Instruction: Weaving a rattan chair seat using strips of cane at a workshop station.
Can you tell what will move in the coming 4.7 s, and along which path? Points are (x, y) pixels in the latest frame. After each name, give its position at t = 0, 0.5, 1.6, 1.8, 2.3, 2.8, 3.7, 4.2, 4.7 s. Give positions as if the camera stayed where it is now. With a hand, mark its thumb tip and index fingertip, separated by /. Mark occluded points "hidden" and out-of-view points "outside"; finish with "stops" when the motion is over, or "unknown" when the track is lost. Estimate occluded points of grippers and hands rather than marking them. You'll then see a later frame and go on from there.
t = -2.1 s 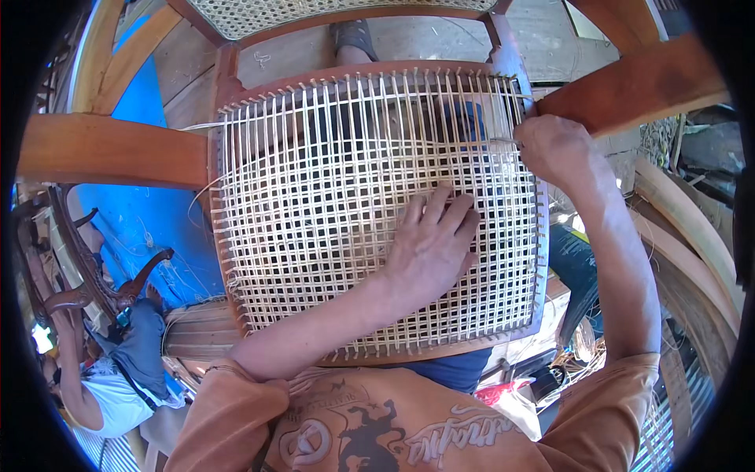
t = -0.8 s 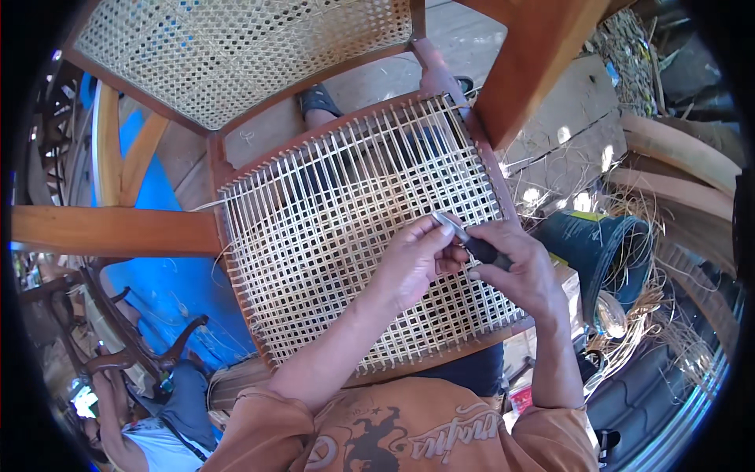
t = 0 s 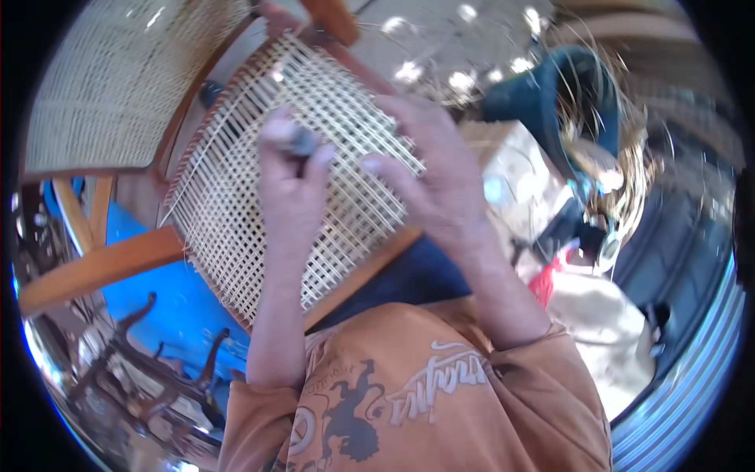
small knife with dark handle: (302, 143) (227, 204) (269, 39) (281, 31) (284, 29) (289, 29) (298, 22) (292, 35) (270, 30)
hammer with blue-black wrapped grip: hidden (510, 259) (414, 184) (372, 169) (352, 142) (348, 135) (346, 129) (361, 154) (362, 163)
left hand: (324, 148)/(297, 116) (240, 191)/(232, 187) (295, 35)/(273, 41) (316, 28)/(300, 38) (307, 26)/(298, 24) (308, 25)/(299, 20) (325, 25)/(300, 30) (317, 35)/(298, 35) (296, 28)/(276, 33)
right hand: (376, 155)/(384, 121) (504, 262)/(511, 266) (407, 203)/(396, 171) (371, 184)/(352, 139) (355, 151)/(354, 117) (341, 145)/(335, 119) (347, 141)/(337, 116) (359, 167)/(350, 135) (360, 180)/(357, 146)

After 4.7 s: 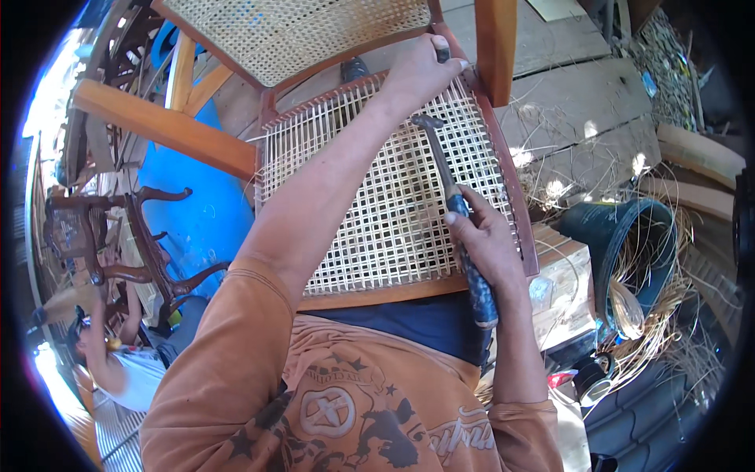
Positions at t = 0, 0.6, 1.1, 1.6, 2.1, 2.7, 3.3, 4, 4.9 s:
small knife with dark handle: (442, 53) (452, 68) (445, 64) (441, 66) (419, 59) (418, 64) (412, 71) (410, 83) (402, 77)
hammer with blue-black wrapped grip: (457, 205) (454, 190) (459, 176) (437, 191) (440, 203) (438, 197) (435, 198) (432, 226) (429, 219)
left hand: (464, 65)/(445, 59) (469, 79)/(450, 73) (462, 73)/(441, 67) (458, 75)/(436, 67) (445, 72)/(421, 65) (440, 76)/(421, 75) (429, 78)/(408, 76) (432, 90)/(412, 89) (421, 84)/(403, 85)
right hand: (450, 217)/(458, 189) (450, 203)/(451, 176) (452, 193)/(454, 168) (435, 199)/(434, 175) (435, 214)/(439, 184) (434, 208)/(436, 183) (426, 209)/(434, 182) (424, 240)/(430, 207) (422, 232)/(429, 199)

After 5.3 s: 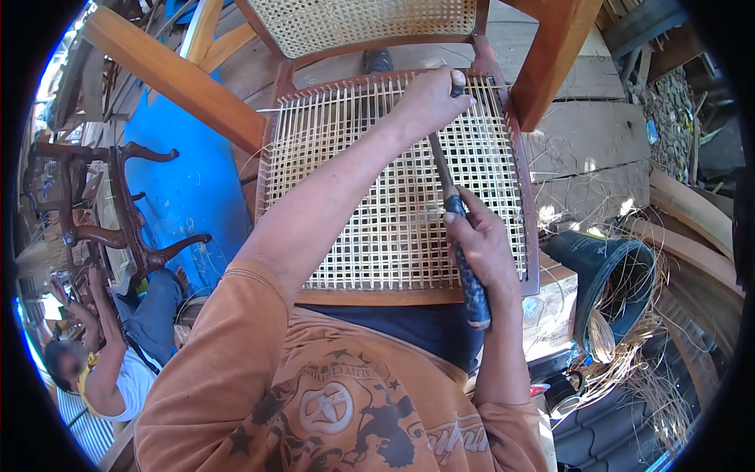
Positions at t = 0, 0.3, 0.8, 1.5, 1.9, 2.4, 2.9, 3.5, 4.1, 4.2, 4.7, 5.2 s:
small knife with dark handle: (458, 88) (441, 81) (453, 89) (442, 77) (446, 80) (363, 182) (440, 334) (544, 170) (517, 151) (493, 140) (447, 120) (446, 125)
hammer with blue-black wrapped grip: (455, 208) (467, 234) (480, 216) (434, 190) (445, 196) (525, 369) (487, 365) hidden hidden hidden hidden hidden
left hand: (471, 99)/(452, 87) (463, 92)/(440, 86) (472, 101)/(448, 94) (458, 86)/(439, 80) (460, 87)/(440, 80) (380, 190)/(369, 169) (446, 342)/(459, 316) (458, 145)/(446, 125) (437, 148)/(436, 131) (401, 127)/(406, 116) (397, 133)/(405, 130) (396, 151)/(404, 134)
right hand: (446, 221)/(449, 194) (459, 245)/(463, 216) (471, 222)/(477, 198) (428, 199)/(427, 177) (440, 205)/(443, 182) (503, 377)/(505, 380) (482, 373)/(485, 368) (538, 167)/(531, 166) (512, 165)/(515, 155) (495, 150)/(496, 131) (455, 124)/(454, 114) (460, 123)/(455, 114)

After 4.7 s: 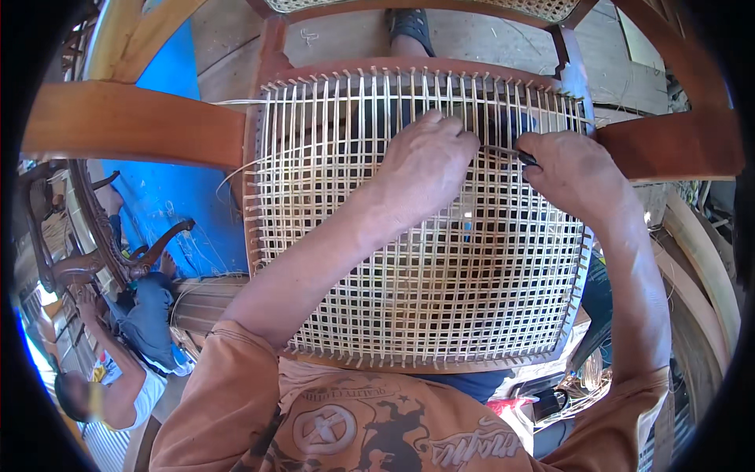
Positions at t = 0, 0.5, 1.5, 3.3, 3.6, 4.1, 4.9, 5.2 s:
small knife with dark handle: (521, 156) (523, 170) (567, 119) (494, 156) (495, 169) (540, 137) (488, 87) (468, 105)
thin cane strip with a loose end: (262, 159) (261, 154) (259, 164) (263, 149) (264, 147) (256, 158) (236, 161) (231, 162)
left hand: (448, 156)/(459, 150) (445, 186)/(460, 162) (379, 162)/(390, 147) (429, 164)/(436, 156) (434, 163)/(440, 155) (362, 167)/(360, 144) (352, 157)/(367, 154) (353, 161)/(370, 156)
right hand: (533, 167)/(531, 148) (544, 176)/(537, 156) (586, 117)/(587, 157) (514, 163)/(518, 162) (509, 189)/(515, 170) (548, 164)/(545, 137) (489, 107)/(483, 105) (468, 140)/(465, 128)

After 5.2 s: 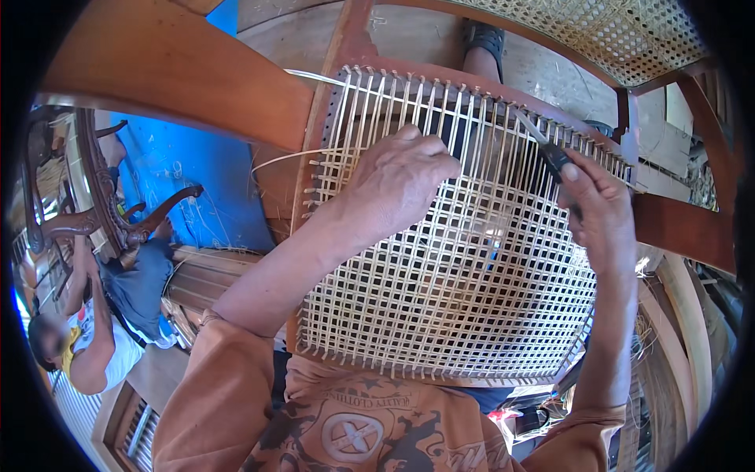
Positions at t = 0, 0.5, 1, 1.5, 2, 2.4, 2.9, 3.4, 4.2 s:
small knife with dark handle: (551, 153) (584, 156) (476, 176) (501, 189) (464, 148) (516, 190) (466, 220) (469, 227) (456, 230)
thin cane strip with a loose end: (309, 151) (292, 161) (279, 157) (250, 169) (252, 170) (294, 162) stops
left hand: (428, 174)/(447, 174) (377, 160)/(397, 153) (379, 160)/(401, 159) (346, 159)/(365, 150) (349, 160)/(366, 155) (375, 161)/(385, 135) (447, 158)/(424, 95) (432, 148)/(416, 91) (441, 158)/(420, 91)
right hand: (547, 187)/(539, 171) (588, 188)/(582, 157) (502, 179)/(495, 165) (526, 191)/(517, 175) (485, 162)/(476, 150) (517, 219)/(523, 191) (472, 253)/(480, 221) (475, 258)/(482, 231) (465, 265)/(469, 238)

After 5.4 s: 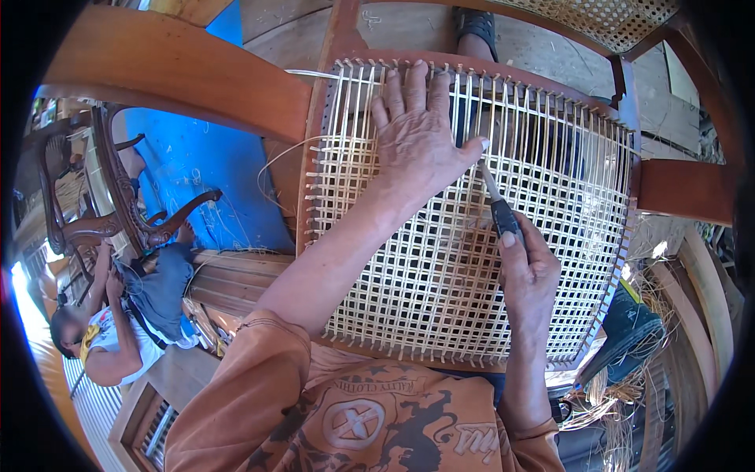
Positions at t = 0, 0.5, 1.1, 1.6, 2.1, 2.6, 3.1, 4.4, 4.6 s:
small knife with dark handle: (499, 208) (507, 172) (419, 100) (383, 130) (437, 93) (434, 163) (404, 176) (365, 170) (358, 171)
thin cane strip with a loose end: (319, 138) (316, 140) (314, 143) (322, 142) (338, 139) (340, 137) (279, 148) hidden hidden
left hand: (473, 140)/(437, 73) (342, 129)/(354, 104) (297, 156)/(283, 143) (323, 141)/(302, 132) (311, 143)/(309, 134) (320, 142)/(305, 139) (362, 134)/(351, 129) (356, 106)/(360, 97) (346, 95)/(353, 86)
right hand: (505, 236)/(506, 217) (513, 197)/(513, 172) (432, 103)/(428, 109) (412, 104)/(412, 108) (448, 92)/(446, 100) (441, 185)/(443, 190) (411, 196)/(425, 206) (359, 188)/(386, 197) (356, 188)/(377, 204)

